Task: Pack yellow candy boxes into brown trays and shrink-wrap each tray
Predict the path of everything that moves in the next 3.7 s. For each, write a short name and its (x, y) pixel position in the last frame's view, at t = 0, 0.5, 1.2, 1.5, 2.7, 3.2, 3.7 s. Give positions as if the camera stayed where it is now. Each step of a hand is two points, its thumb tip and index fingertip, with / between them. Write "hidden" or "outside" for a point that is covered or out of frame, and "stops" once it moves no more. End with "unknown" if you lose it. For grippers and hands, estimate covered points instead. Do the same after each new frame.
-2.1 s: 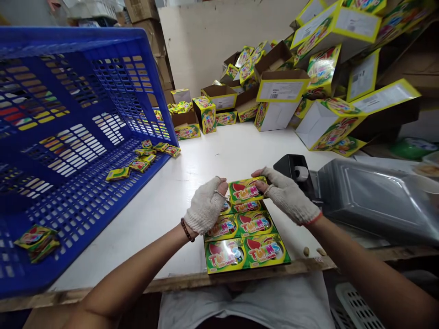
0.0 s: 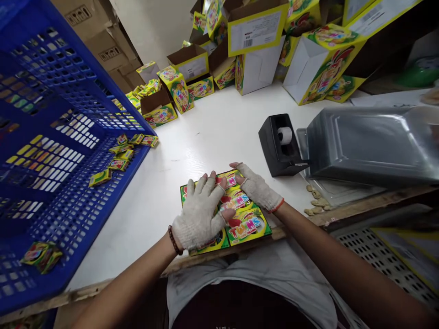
left hand: (234, 210)/(227, 182) (239, 256)/(242, 220) (235, 248)/(243, 223) (238, 249)/(244, 224) (236, 250)/(244, 224) (236, 246)/(243, 225) (236, 244)/(242, 225)
right hand: (235, 176)/(229, 166) (282, 165)/(279, 151) (336, 155)/(336, 157) (335, 146)/(337, 155) (330, 133)/(333, 133) stops

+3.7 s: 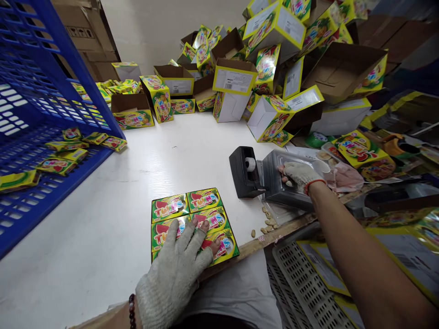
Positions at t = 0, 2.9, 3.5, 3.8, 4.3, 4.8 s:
clear plastic tray cover: (300, 173) hidden (193, 230) (192, 239) (192, 241) (196, 240)
left hand: (206, 269)/(213, 246) (224, 210)/(236, 124) (157, 191)/(157, 196) (151, 202)/(153, 209) (218, 215)/(214, 206) (228, 236)/(225, 206)
right hand: (278, 170)/(279, 170) (279, 257)/(298, 243) (207, 183)/(206, 182) (207, 194)/(208, 194) (211, 194)/(206, 195) (237, 247)/(234, 229)

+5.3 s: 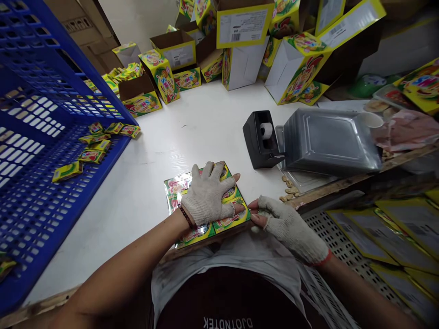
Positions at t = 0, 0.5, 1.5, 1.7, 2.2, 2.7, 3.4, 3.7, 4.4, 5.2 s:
tray of yellow candy boxes: (207, 205) (207, 205) (207, 205) (207, 205) (207, 205) (207, 203) (210, 171) stops
clear plastic tray cover: (206, 204) (207, 204) (207, 205) (208, 204) (208, 202) (207, 202) (211, 169) stops
strip of clear tape: hidden hidden (282, 168) (273, 176) (236, 183) (240, 193) hidden hidden hidden hidden
strip of clear tape: hidden hidden hidden hidden hidden hidden (274, 148) (283, 165) (225, 204) (219, 199)
left hand: (243, 208)/(238, 176) (244, 208)/(237, 179) (245, 209)/(238, 178) (245, 209)/(238, 177) (236, 193)/(237, 176) (236, 209)/(245, 188) (211, 206)/(224, 194) (216, 204)/(225, 194) (204, 206)/(211, 200) (219, 207)/(220, 196)
right hand: (247, 215)/(248, 212) (290, 155)/(285, 152) (277, 173)/(283, 179) (265, 186)/(275, 190) (239, 195)/(252, 190) (235, 201)/(237, 196) (272, 149)/(276, 151) (278, 163)/(282, 167) (226, 201)/(232, 211) (217, 202)/(227, 212)

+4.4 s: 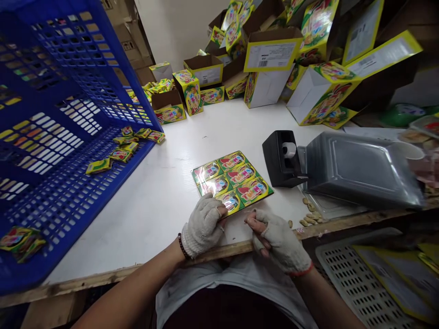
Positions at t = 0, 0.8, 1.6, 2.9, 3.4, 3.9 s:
strip of clear tape: (244, 218) (237, 212) hidden hidden hidden hidden
strip of clear tape: hidden hidden hidden (299, 167) (299, 195) (222, 210)
left hand: (222, 217)/(230, 211) (238, 220)/(238, 209) (196, 177)/(201, 173) (210, 213)/(219, 206) (211, 212)/(219, 208) (217, 210)/(220, 209)
right hand: (248, 214)/(250, 226) (236, 215)/(244, 227) (249, 183)/(257, 176) (305, 172)/(304, 178) (293, 190)/(299, 203) (218, 212)/(225, 224)

